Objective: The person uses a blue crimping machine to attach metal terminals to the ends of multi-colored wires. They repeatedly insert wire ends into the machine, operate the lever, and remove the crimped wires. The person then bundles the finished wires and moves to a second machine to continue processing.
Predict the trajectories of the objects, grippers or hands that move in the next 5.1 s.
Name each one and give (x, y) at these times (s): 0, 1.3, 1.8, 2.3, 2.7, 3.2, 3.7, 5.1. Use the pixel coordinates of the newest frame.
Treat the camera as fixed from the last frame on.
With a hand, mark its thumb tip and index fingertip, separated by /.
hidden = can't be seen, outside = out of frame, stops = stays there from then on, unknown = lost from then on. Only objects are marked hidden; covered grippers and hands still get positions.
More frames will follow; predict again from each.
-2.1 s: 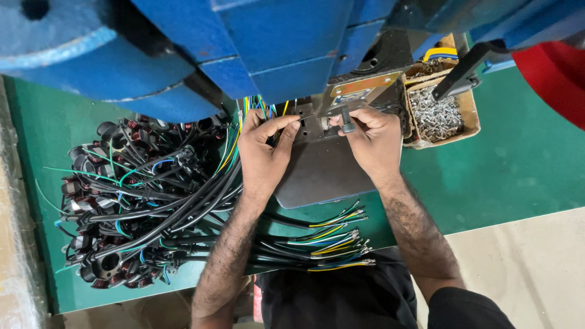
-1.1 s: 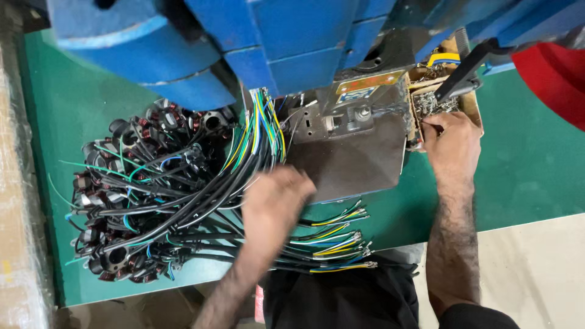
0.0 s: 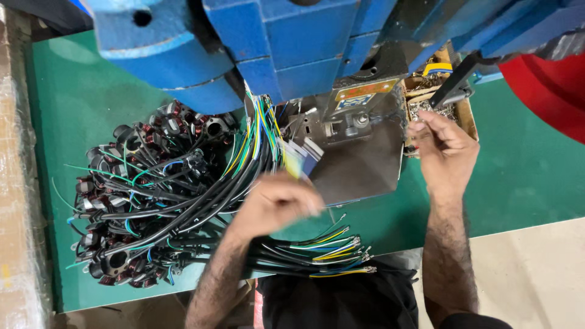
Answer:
stator cable with colored wire ends: (288, 178) (266, 139) (251, 110) hidden hidden hidden hidden hidden
stator cable with colored wire ends: hidden hidden hidden (308, 246) (308, 244) (304, 228) (260, 137) (236, 134)
left hand: (317, 207)/(320, 205) (314, 129)/(312, 119) (262, 95)/(246, 85) (302, 248)/(308, 242) (303, 249)/(304, 246) (298, 241)/(301, 238) (294, 133)/(293, 124) (257, 128)/(233, 117)
right hand: (418, 124)/(420, 113) (347, 122)/(338, 119) (428, 129)/(438, 119) (430, 123)/(429, 117) (387, 151)/(386, 146) (368, 155)/(364, 145) (346, 131)/(342, 126) (413, 130)/(413, 118)

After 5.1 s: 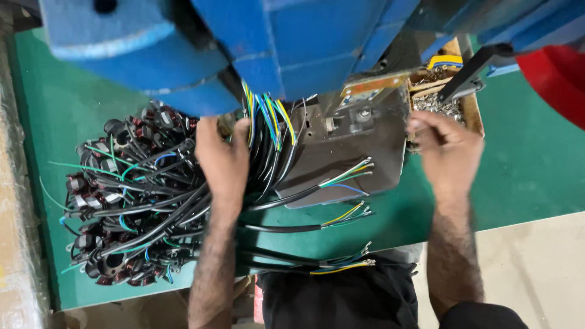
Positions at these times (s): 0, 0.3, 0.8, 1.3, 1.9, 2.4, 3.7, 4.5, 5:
stator cable with colored wire ends: (320, 186) (320, 186) (340, 206) (302, 173) (261, 130) (188, 192) (265, 127) (271, 126) (218, 124)
left hand: (255, 122)/(229, 111) (290, 156)/(263, 133) (341, 208)/(342, 201) (303, 190)/(304, 186) (276, 120)/(277, 117) (219, 192)/(213, 188) (293, 127)/(294, 119) (296, 123)/(297, 116) (236, 108)/(237, 100)
right hand: (415, 123)/(415, 111) (425, 119)/(432, 109) (440, 113)/(443, 105) (425, 120)/(431, 109) (351, 139)/(345, 132) (269, 164)/(260, 158) (350, 126)/(346, 121) (348, 118)/(338, 117) (344, 110)/(341, 100)

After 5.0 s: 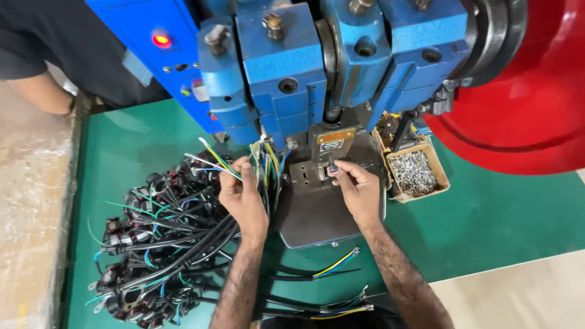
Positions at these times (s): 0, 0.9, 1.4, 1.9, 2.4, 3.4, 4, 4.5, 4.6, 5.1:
stator cable with colored wire ends: (314, 276) (314, 276) (314, 276) (314, 276) (328, 260) (324, 265) (251, 194) (265, 176) stops
left hand: (249, 167)/(251, 162) outside (256, 260)/(245, 198) (255, 301)/(230, 244) (321, 281)/(325, 265) (322, 272)/(320, 263) (279, 200)/(280, 193) (297, 177)/(294, 169) stops
right hand: (337, 170)/(334, 162) (526, 291)/(498, 254) outside (564, 283)/(557, 282) (412, 179)/(416, 174) (418, 169)/(419, 168) (363, 193)/(359, 184) (337, 174)/(335, 169) stops

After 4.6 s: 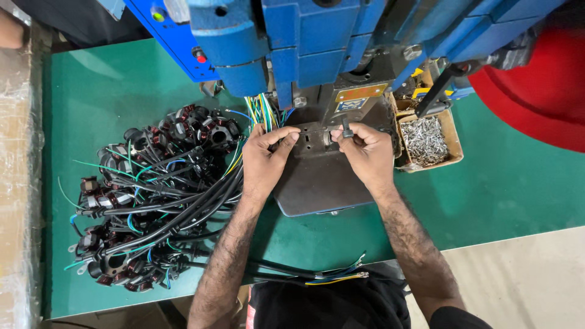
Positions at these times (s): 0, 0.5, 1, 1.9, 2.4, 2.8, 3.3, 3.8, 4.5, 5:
stator cable with colored wire ends: (261, 135) (261, 136) (200, 131) hidden hidden hidden hidden hidden hidden hidden
stator cable with colored wire ends: (315, 274) (315, 274) (315, 274) (321, 273) (299, 226) (281, 186) (256, 131) (264, 130) (264, 131) (248, 121)
left hand: (296, 137)/(294, 129) (294, 139)/(293, 129) (235, 120)/(225, 113) (310, 286)/(312, 278) unknown
right hand: (337, 135)/(336, 131) (341, 135)/(335, 128) (389, 144)/(386, 134) (415, 135)/(421, 136) (405, 126)/(412, 120) (404, 132)/(405, 123) (340, 138)/(337, 129) (335, 135)/(331, 126) (334, 132)/(331, 130) (414, 143)/(419, 135)

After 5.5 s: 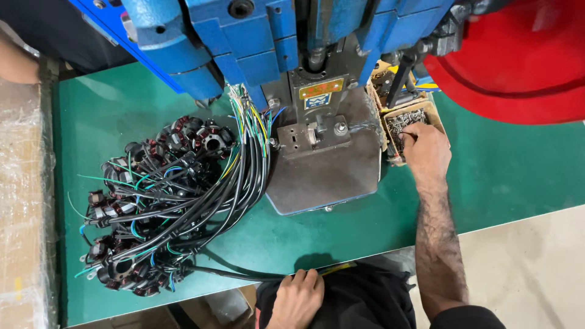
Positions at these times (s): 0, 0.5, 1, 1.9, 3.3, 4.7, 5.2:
bundle of stator coils with black cables: (165, 203) (165, 203) (165, 203) (165, 203) (165, 203) (181, 206) (137, 223)
stator cable with colored wire ends: (318, 273) (311, 269) (307, 207) (266, 152) (258, 140) hidden hidden
left hand: (315, 288)/(314, 282) (309, 277)/(310, 270) (314, 203)/(320, 201) (281, 144)/(279, 143) (271, 135)/(269, 133) (267, 194)/(227, 174) (138, 167)/(117, 157)
right hand: (404, 134)/(406, 131) (416, 128)/(413, 121) (410, 133)/(409, 127) (334, 147)/(331, 137) (327, 141)/(322, 134) (200, 174)/(204, 162) outside

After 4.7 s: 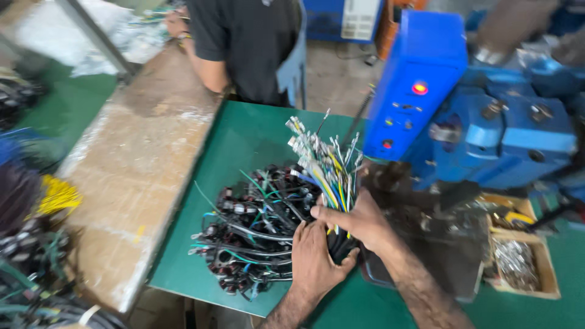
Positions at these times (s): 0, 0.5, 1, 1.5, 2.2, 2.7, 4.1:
bundle of stator coils with black cables: (283, 228) (259, 241) (177, 158) (88, 93) (141, 132) (151, 144) (151, 144)
taped bundle of stator coils with cables: (46, 283) (46, 283) (46, 283) (46, 283) (46, 283) (46, 310) (125, 239)
left hand: (354, 252)/(328, 220) (294, 188)/(284, 175) (191, 94)/(176, 97) (131, 58)/(116, 23) (222, 154)/(223, 112) (120, 304)/(126, 282) (73, 146)/(77, 175)
right hand: (317, 211)/(320, 202) (221, 181)/(232, 171) (49, 23)/(75, 37) outside/(70, 3) (242, 134)/(237, 143) (285, 258)/(280, 255) (299, 250)/(293, 250)

